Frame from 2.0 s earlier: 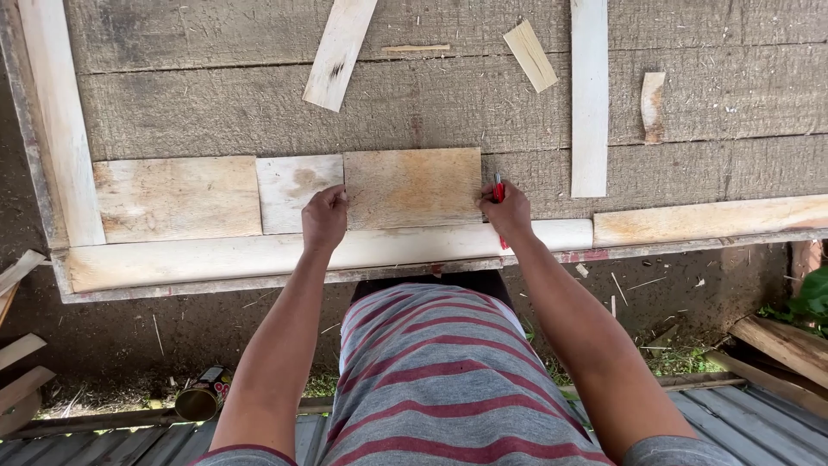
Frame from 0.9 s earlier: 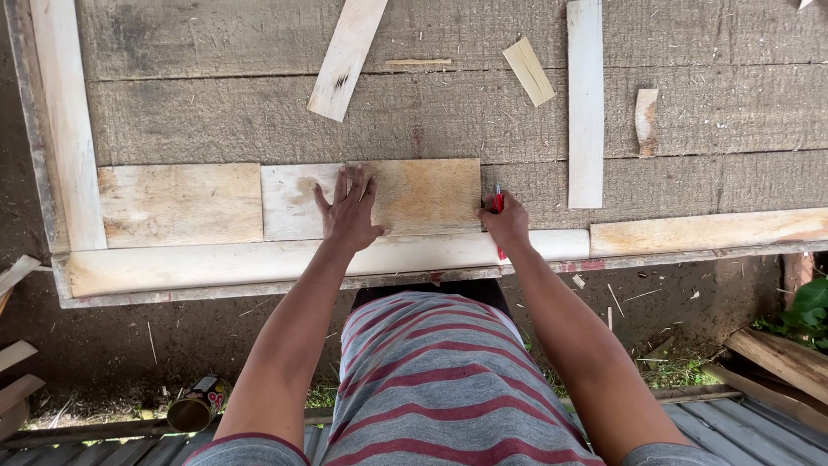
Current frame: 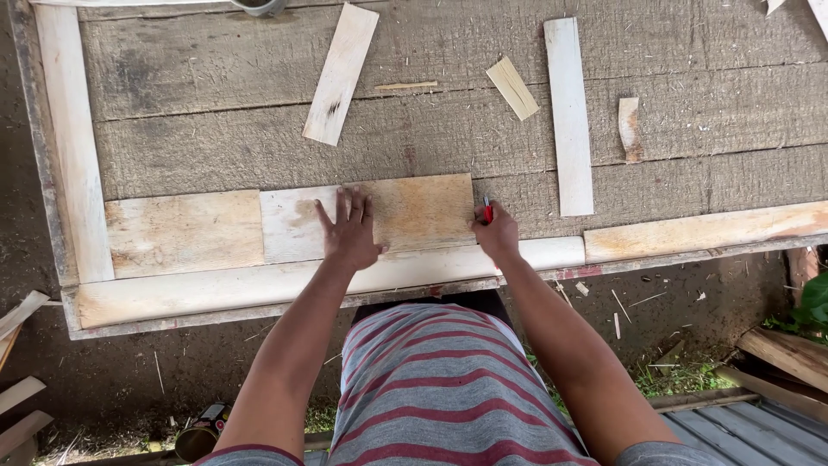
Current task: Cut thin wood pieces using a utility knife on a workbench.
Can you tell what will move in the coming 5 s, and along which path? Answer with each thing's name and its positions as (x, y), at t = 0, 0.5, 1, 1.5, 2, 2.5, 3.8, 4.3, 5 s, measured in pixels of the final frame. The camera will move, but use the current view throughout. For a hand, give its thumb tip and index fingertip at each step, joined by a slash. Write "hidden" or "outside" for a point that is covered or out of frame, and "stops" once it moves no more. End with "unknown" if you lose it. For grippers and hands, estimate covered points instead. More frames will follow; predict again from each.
red utility knife: (488, 216) (475, 216) (520, 201) (578, 179) (589, 124) outside outside outside outside
straight white veneer strip: (568, 116) (568, 116) (568, 116) (571, 111) (554, 43) (555, 54) (550, 45) stops
left hand: (386, 248)/(369, 199) (392, 246)/(384, 205) (433, 232)/(416, 194) (531, 204)/(513, 167) (549, 141)/(526, 108) outside outside outside outside
right hand: (469, 225)/(476, 215) (469, 225)/(473, 204) (501, 209)/(520, 189) (561, 190)/(583, 154) (578, 130)/(594, 87) outside outside outside outside

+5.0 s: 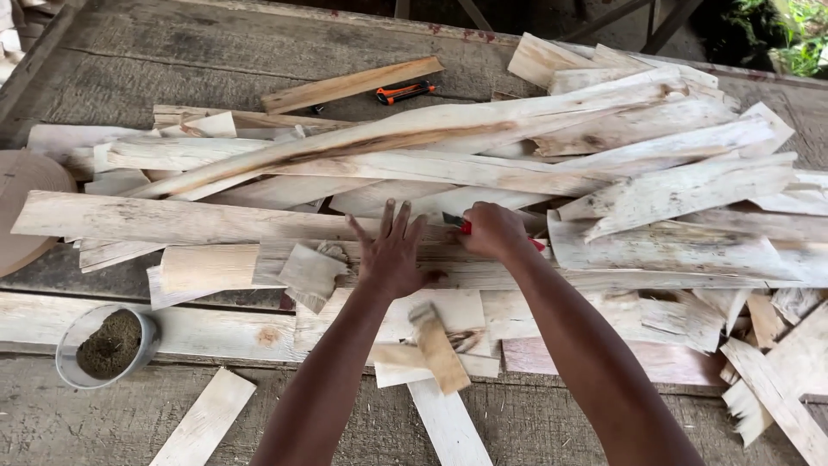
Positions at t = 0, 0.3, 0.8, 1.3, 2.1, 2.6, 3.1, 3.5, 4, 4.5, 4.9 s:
red utility knife: (468, 228) (485, 188) (481, 229) (492, 216) (496, 210) (494, 204) (479, 182) (499, 188) (516, 281) outside outside
wide tapered whitish veneer sheet: hidden hidden (409, 202) (409, 202) (376, 175) (357, 159) (384, 161) (386, 148) (406, 142) (498, 463) outside
long veneer strip with dark brown streak: (408, 131) (408, 131) (408, 131) (437, 162) (452, 177) (436, 181) (423, 222) (427, 235) (296, 364) stops
long pinkish speckled veneer strip: (310, 228) (314, 238) (296, 266) (308, 275) (229, 301) (229, 301) (229, 301) (229, 301) hidden hidden hidden
long grey-grained veneer strip with tan end: (433, 268) (448, 271) (455, 289) (452, 299) (452, 299) (452, 299) (452, 299) (452, 299) hidden hidden hidden
left hand: (440, 270)/(421, 220) (439, 279)/(419, 231) (424, 274)/(404, 255) (428, 274)/(407, 259) (357, 190)/(325, 162) (347, 166)/(340, 164) (341, 145)/(347, 146) (299, 99)/(307, 102) (201, 189)/(208, 187) outside/(302, 440) outside
right hand: (458, 234)/(468, 225) (469, 189)/(488, 152) (463, 246)/(486, 236) (469, 233)/(494, 205) (482, 216)/(493, 207) (478, 200)/(492, 184) (463, 186)/(478, 176) (483, 196)/(497, 190) (552, 209)/(519, 210) (561, 450)/(559, 464) outside

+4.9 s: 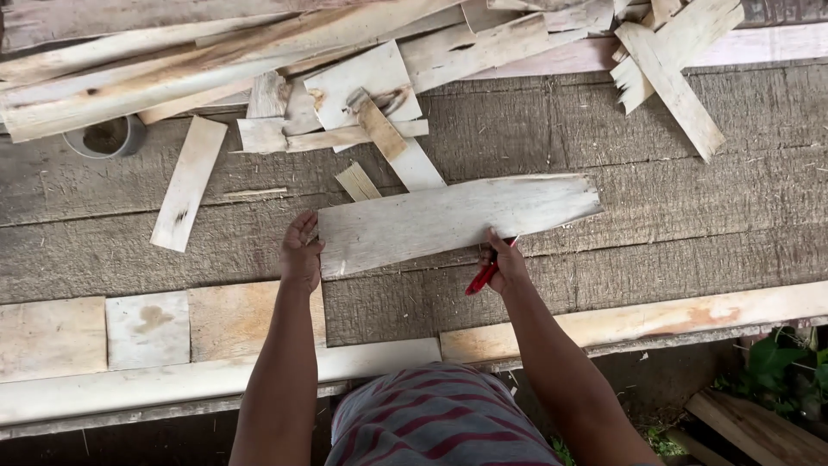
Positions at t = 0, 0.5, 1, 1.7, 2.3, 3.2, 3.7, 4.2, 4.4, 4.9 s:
red utility knife: (485, 273) (508, 272) (546, 255) (522, 216) (453, 179) (456, 256) (450, 282) (449, 277) (426, 296) (370, 324)
straight white veneer strip: (411, 162) (411, 162) (411, 162) (411, 162) (421, 153) (447, 137) stops
small yellowish veneer piece: (358, 185) (358, 185) (358, 185) (358, 185) (360, 171) (314, 145) stops
wide tapered whitish veneer sheet: (453, 220) (445, 232) (439, 236) (453, 265) (453, 265) (453, 266) (452, 267) (450, 267) (457, 263) (468, 260)
left hand: (326, 245)/(307, 212) (315, 252)/(304, 235) (299, 253)/(290, 236) (333, 229)/(325, 222) (384, 177)/(366, 175) (427, 288)/(416, 243) (417, 297)/(412, 260) (354, 279)/(361, 262) (344, 293)/(343, 282) (341, 320)/(335, 281)
right hand: (485, 230)/(491, 240) (489, 250)/(501, 254) (553, 233)/(554, 229) (496, 214)/(514, 202) (445, 197)/(458, 166) (451, 268)/(453, 229) (451, 286)/(454, 247) (449, 286)/(455, 247) (416, 301)/(420, 277) (354, 329)/(360, 317)

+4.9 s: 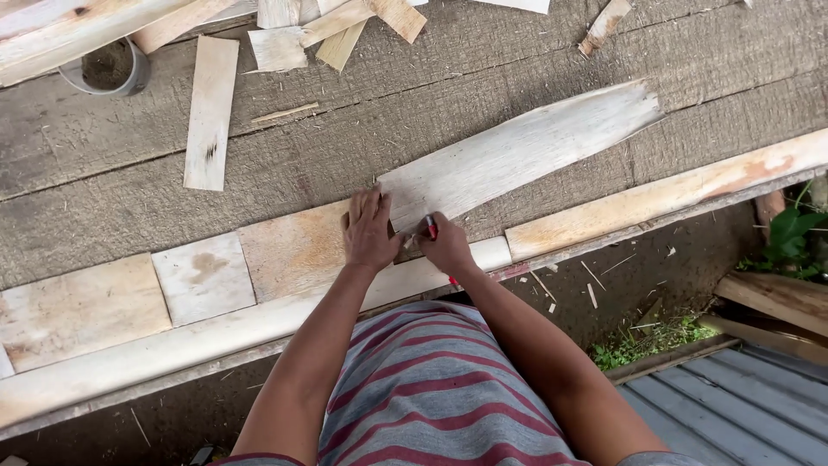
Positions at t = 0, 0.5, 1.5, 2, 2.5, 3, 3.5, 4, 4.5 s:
red utility knife: (433, 233) (429, 213) (405, 196) (424, 241) (434, 251) (436, 258) (415, 195) (411, 184) (408, 180)
left hand: (403, 235)/(389, 195) (405, 224)/(386, 180) (403, 227)/(388, 179) (408, 230)/(389, 179) (411, 220)/(389, 181) (410, 240)/(389, 184) (409, 239)/(391, 181) (410, 229)/(393, 178) (409, 226)/(394, 178)
right hand: (419, 240)/(421, 230) (412, 220)/(424, 198) (396, 212)/(412, 215) (419, 260)/(431, 259) (431, 268)/(441, 267) (433, 275)/(444, 274) (413, 209)/(423, 211) (406, 201)/(417, 202) (401, 196)/(411, 199)

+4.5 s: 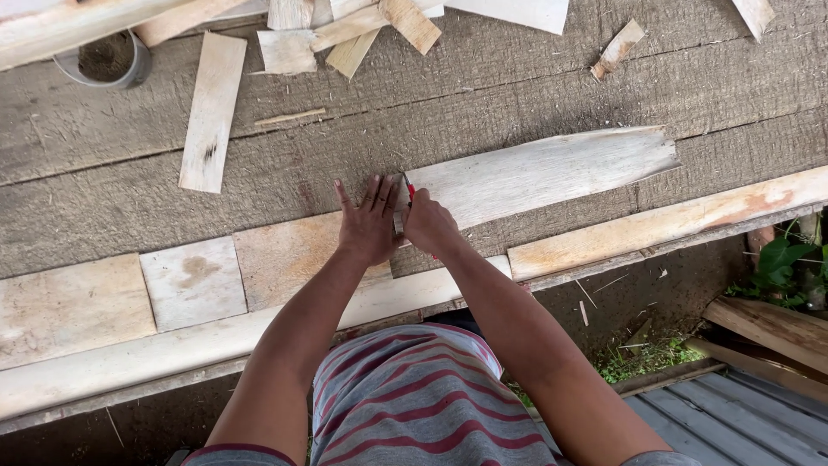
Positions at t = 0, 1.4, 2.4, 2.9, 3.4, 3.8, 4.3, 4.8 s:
red utility knife: (411, 192) (429, 257) (436, 266) (418, 197) (415, 196) (413, 195) (412, 191) (415, 200)
right hand: (404, 207)/(413, 211) (421, 275)/(432, 275) (429, 280)/(444, 282) (411, 214)/(423, 214) (409, 208)/(420, 212) (406, 207)/(418, 211) (405, 206)/(418, 208) (406, 218)/(418, 222)

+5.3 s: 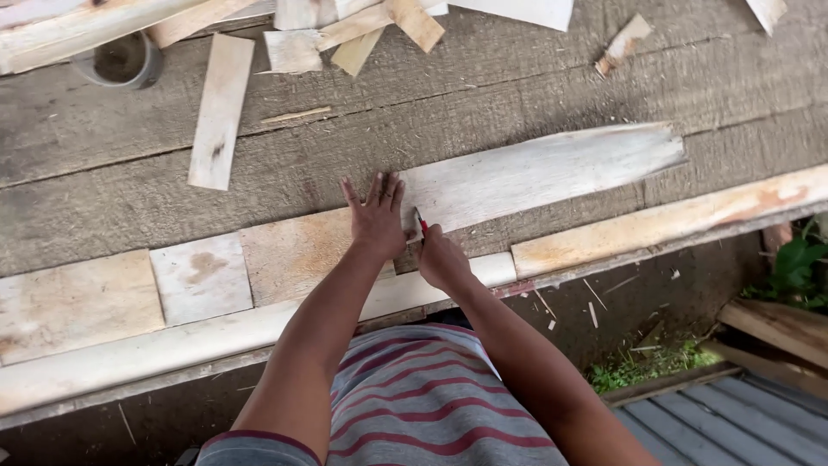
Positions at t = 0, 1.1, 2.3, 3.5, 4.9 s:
red utility knife: (423, 227) (432, 257) (415, 191) (416, 189) (422, 213)
right hand: (417, 244)/(428, 246) (426, 276)/(435, 275) (411, 205)/(421, 208) (414, 201)/(422, 204) (415, 226)/(425, 232)

